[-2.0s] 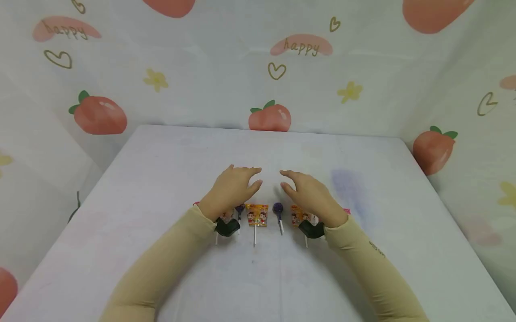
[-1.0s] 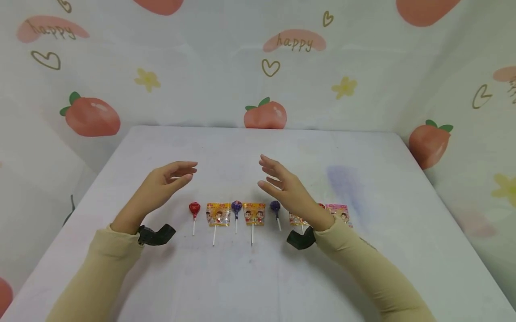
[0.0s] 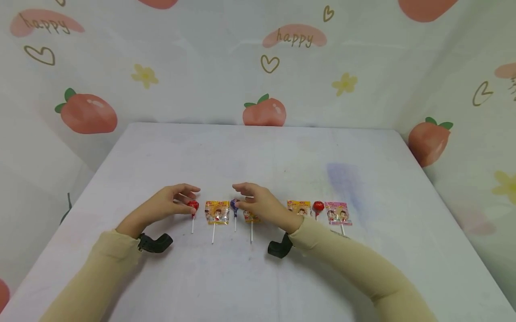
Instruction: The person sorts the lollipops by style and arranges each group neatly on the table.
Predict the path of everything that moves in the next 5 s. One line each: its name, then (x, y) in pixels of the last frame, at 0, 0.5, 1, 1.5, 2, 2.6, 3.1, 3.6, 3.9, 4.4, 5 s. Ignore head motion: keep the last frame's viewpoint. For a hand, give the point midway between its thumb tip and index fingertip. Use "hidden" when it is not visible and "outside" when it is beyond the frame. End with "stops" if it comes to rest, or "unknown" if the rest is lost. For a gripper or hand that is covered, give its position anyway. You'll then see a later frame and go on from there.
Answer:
red round lollipop: (193, 208) (193, 208) (194, 207) (194, 207) (194, 207) (195, 206) (196, 191) (219, 160) (229, 153) (233, 157) (233, 157)
left hand: (194, 202) (193, 206) (193, 209) (194, 209) (194, 208) (193, 208) (195, 190) (217, 158) (227, 150) (232, 154) (231, 153)

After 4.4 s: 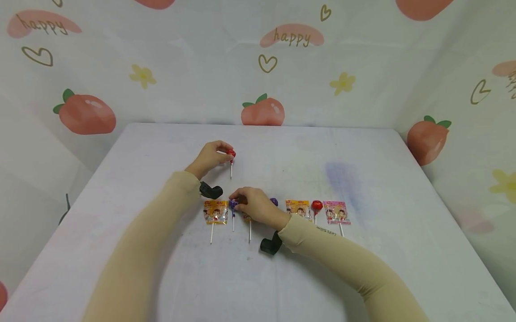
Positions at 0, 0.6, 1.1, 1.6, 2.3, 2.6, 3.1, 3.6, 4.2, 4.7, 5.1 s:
purple round lollipop: (234, 206) (233, 206) (233, 206) (233, 206) (235, 198) (242, 172) (248, 149) (243, 155) (241, 157) stops
right hand: (229, 204) (229, 204) (229, 204) (229, 204) (231, 196) (239, 170) (245, 146) (241, 151) (239, 154) stops

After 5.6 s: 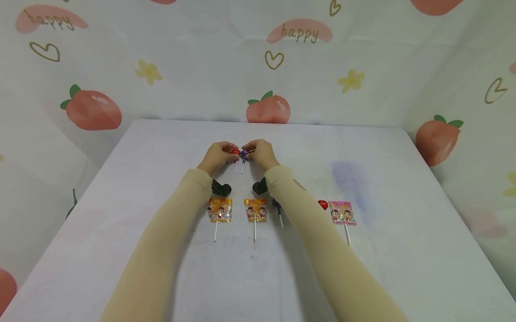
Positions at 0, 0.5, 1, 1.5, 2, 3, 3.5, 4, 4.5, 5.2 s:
purple round lollipop: (277, 206) (277, 206) (277, 206) (277, 206) (277, 206) (277, 206) (276, 204) (276, 205) (277, 198) (270, 160)
right hand: (242, 152) (242, 152) (243, 146) (250, 137) (264, 157) (272, 200) (273, 204) (273, 205) (274, 198) (268, 158)

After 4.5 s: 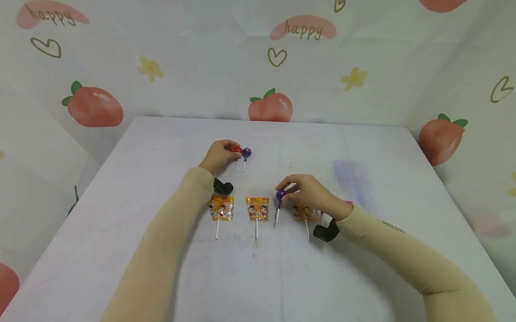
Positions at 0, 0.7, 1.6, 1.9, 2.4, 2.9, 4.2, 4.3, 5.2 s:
purple round lollipop: (280, 197) (272, 159) (256, 153) stops
right hand: (277, 196) (270, 157) (254, 150) (251, 151) (251, 151) (251, 151) (251, 150) (251, 150) (255, 141)

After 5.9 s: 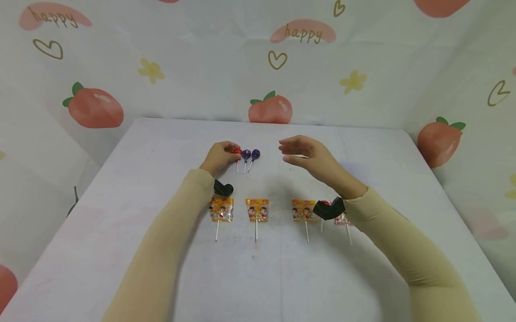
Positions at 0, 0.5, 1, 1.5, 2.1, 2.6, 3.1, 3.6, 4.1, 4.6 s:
red round lollipop: (324, 205) (324, 205) (324, 205) (324, 205) (324, 207) (323, 206) (325, 200) (322, 182) (313, 159) (292, 149)
right hand: (279, 151) (313, 175) (325, 196) (323, 204) (321, 207) (323, 206) (324, 200) (323, 181) (312, 158) (291, 147)

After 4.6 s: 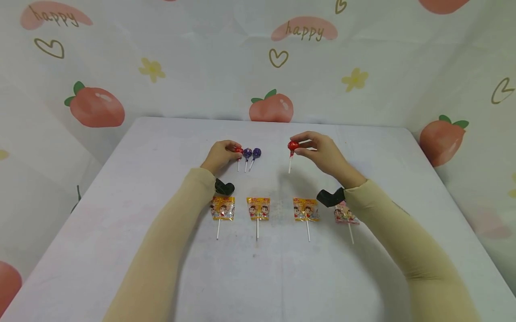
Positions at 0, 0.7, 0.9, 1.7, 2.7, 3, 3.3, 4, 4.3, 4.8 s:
red round lollipop: (293, 148) (269, 151) (268, 153) stops
right hand: (292, 146) (266, 149) (264, 150) (262, 151) (262, 151) (263, 151) (262, 151) (262, 151) (262, 150) (264, 147)

